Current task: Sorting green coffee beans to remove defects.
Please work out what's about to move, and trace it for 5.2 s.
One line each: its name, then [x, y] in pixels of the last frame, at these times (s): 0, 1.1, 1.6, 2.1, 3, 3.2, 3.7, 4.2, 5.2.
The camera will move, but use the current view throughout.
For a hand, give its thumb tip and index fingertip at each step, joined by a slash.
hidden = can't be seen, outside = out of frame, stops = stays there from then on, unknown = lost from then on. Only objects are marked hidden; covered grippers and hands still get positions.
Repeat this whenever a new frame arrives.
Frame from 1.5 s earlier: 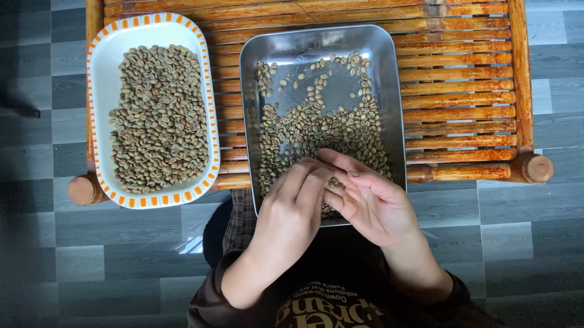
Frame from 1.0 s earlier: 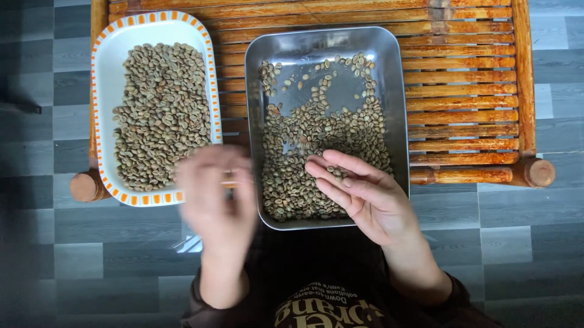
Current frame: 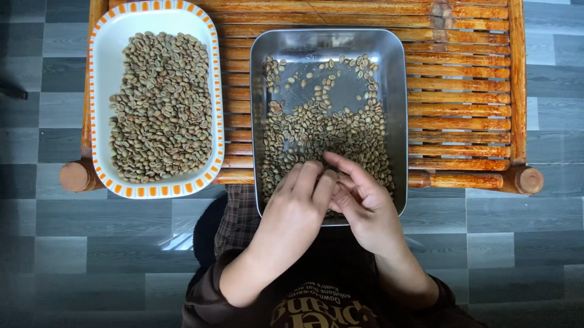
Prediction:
handful of green coffee beans: hidden hidden hidden hidden [330, 177] [328, 178] [334, 164] [331, 165] [325, 167]
left hand: [328, 184]/[333, 177] [315, 183]/[329, 154] [204, 148]/[190, 124] [259, 156]/[258, 141] [321, 184]/[327, 161] [314, 173]/[326, 163] [267, 167]/[274, 170] [320, 185]/[322, 161] [259, 163]/[258, 153]
right hand: [334, 189]/[329, 155] [334, 172]/[328, 137] [310, 169]/[306, 147] [319, 172]/[310, 156] [337, 186]/[324, 144] [333, 182]/[323, 146] [348, 173]/[333, 132] [352, 168]/[318, 146] [337, 179]/[326, 138]

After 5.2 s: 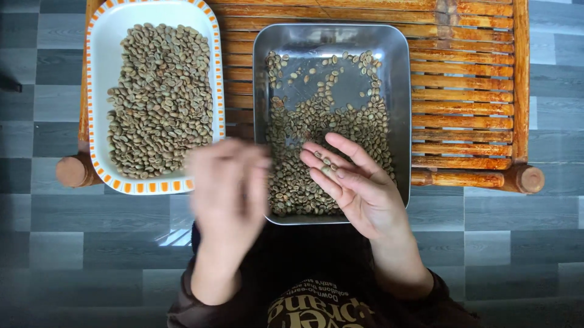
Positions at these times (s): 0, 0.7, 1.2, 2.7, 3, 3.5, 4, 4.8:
handful of green coffee beans: [328, 167] [329, 180] hidden hidden hidden hidden hidden hidden
handful of green coffee beans: hidden hidden hidden hidden [326, 156] [325, 177] [329, 171] [324, 170]
left hand: [262, 161]/[262, 151] [324, 167]/[327, 166] [300, 168]/[314, 171] [258, 151]/[253, 139] [306, 170]/[310, 148] [319, 166]/[325, 161] [227, 147]/[231, 151] [319, 176]/[325, 147]
right hand: [339, 179]/[329, 137] [330, 178]/[323, 149] [342, 168]/[343, 135] [318, 165]/[310, 150] [346, 163]/[330, 136] [342, 177]/[323, 147] [337, 173]/[321, 143] [338, 176]/[317, 139]

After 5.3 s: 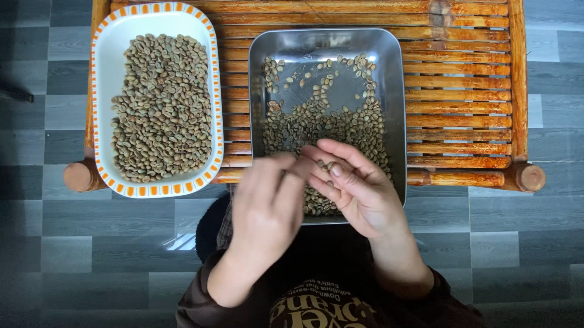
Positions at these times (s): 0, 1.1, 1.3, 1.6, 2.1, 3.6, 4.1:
handful of green coffee beans: [327, 169] hidden hidden hidden hidden [343, 144] hidden
left hand: [298, 169]/[310, 166] [332, 177]/[333, 172] [337, 180]/[340, 174] [341, 181]/[345, 171] [328, 179]/[333, 162] [293, 170]/[291, 172] [290, 170]/[284, 156]
right hand: [336, 169]/[320, 139] [348, 169]/[314, 151] [355, 161]/[316, 142] [363, 157]/[325, 137] [353, 165]/[325, 143] [356, 170]/[366, 124] [342, 177]/[340, 123]

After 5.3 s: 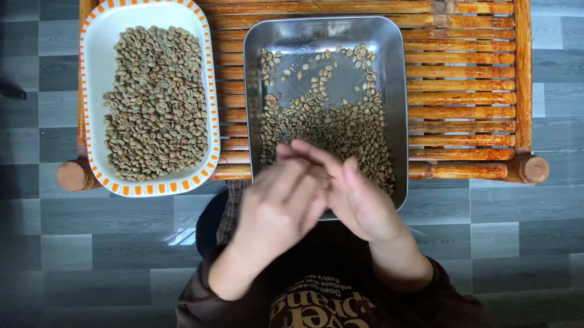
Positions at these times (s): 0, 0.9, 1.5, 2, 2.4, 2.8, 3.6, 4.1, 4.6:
handful of green coffee beans: hidden hidden hidden hidden hidden hidden [321, 154] [327, 170] [323, 172]
left hand: [323, 180]/[315, 179] [286, 170]/[281, 159] [314, 172]/[322, 165] [290, 180]/[292, 175] [332, 192]/[336, 176] [229, 155]/[213, 151] [276, 170]/[275, 156] [312, 167]/[321, 160] [305, 172]/[323, 161]
right hand: [350, 157]/[293, 141] [310, 164]/[308, 156] [331, 173]/[320, 166] [365, 138]/[326, 120] [371, 145]/[318, 131] [360, 73]/[351, 42] [329, 143]/[305, 132] [356, 153]/[317, 140] [344, 166]/[313, 146]

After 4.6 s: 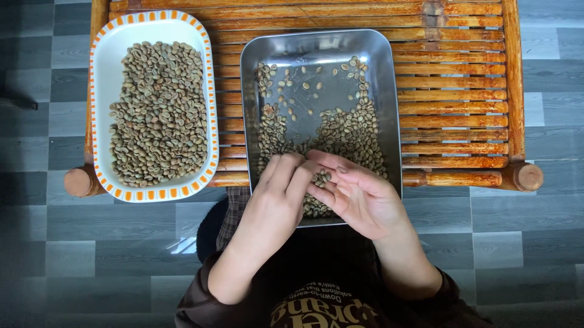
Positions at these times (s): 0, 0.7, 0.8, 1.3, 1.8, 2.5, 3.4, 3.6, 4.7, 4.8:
left hand: [302, 177]/[319, 167] [306, 179]/[312, 172] [305, 178]/[313, 171] [297, 173]/[306, 168] [313, 186]/[320, 179] [287, 170]/[307, 154] [304, 191]/[310, 168] [304, 189]/[310, 165] [323, 178]/[325, 169] [322, 177]/[327, 167]
right hand: [342, 172]/[312, 153] [347, 168]/[309, 154] [348, 167]/[309, 155] [354, 158]/[315, 145] [349, 159]/[306, 150] [346, 157]/[307, 149] [349, 165]/[311, 148] [348, 165]/[311, 150] [336, 167]/[320, 146] [335, 163]/[317, 143]

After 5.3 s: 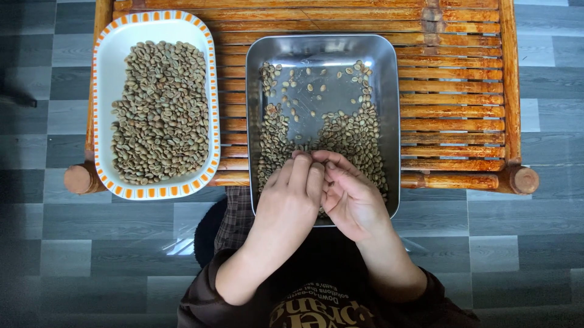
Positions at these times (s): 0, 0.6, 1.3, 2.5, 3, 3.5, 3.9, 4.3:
handful of green coffee beans: [328, 177] [327, 168] hidden hidden [326, 165] [327, 187] stops
left hand: [314, 174]/[317, 167] [205, 159]/[203, 164] [310, 179]/[310, 168] [315, 191]/[321, 174] [247, 153]/[236, 147] [313, 174]/[317, 166] [311, 179]/[322, 169] [308, 180]/[319, 166]
right hand: [333, 169]/[317, 154] [351, 149]/[317, 137] [346, 158]/[305, 153] [344, 163]/[310, 149] [332, 179]/[314, 148] [346, 163]/[308, 154] [346, 167]/[311, 157] [345, 168]/[307, 156]

